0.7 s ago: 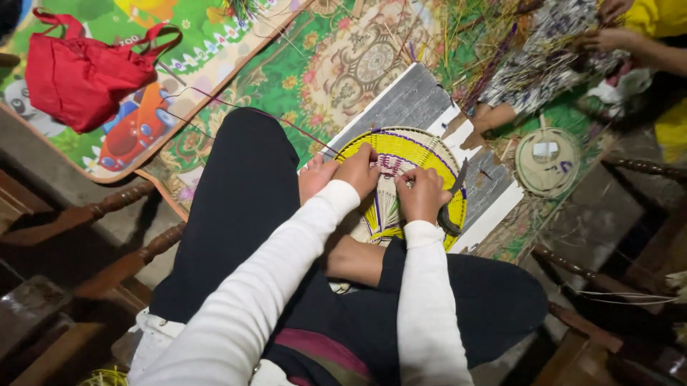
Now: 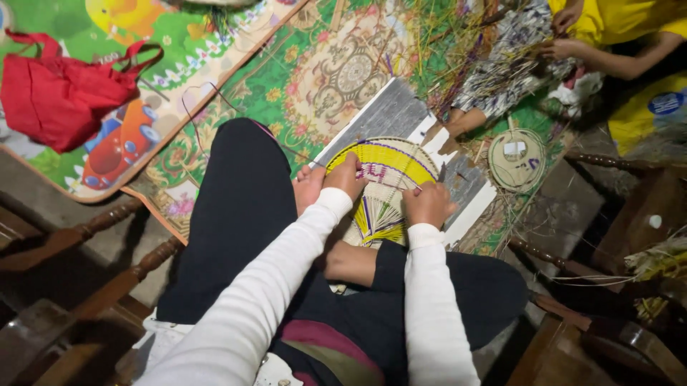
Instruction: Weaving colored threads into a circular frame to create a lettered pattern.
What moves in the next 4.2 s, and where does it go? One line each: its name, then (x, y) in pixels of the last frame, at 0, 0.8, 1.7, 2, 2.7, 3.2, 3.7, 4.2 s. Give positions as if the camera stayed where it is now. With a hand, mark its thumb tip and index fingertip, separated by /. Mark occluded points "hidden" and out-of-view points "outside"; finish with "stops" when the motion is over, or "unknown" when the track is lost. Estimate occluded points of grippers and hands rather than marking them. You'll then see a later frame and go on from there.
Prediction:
thin purple weaving strand: (284, 148) (414, 178) (392, 178) (414, 173) (361, 177) (362, 176) (363, 175) (399, 180)
left hand: (368, 182)/(357, 168) (373, 218)/(376, 187) stops
right hand: (411, 193)/(417, 196) (501, 188)/(510, 188) (439, 177)/(446, 180) (504, 155)/(549, 157) (422, 178)/(432, 180) (392, 179)/(401, 178) (397, 174)/(409, 172) (467, 174)/(479, 172)

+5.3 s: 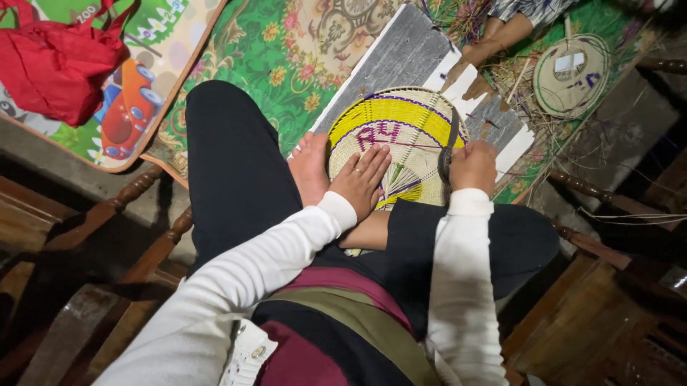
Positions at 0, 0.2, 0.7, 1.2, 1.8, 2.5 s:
thin purple weaving strand: (411, 146) (392, 144) (376, 144) (375, 142) (388, 144) (395, 144)
right hand: (450, 146)/(459, 148) (410, 147)/(428, 143) (405, 149)/(413, 150) (402, 152)/(418, 147) (402, 148)/(416, 145) (410, 148)/(420, 150)

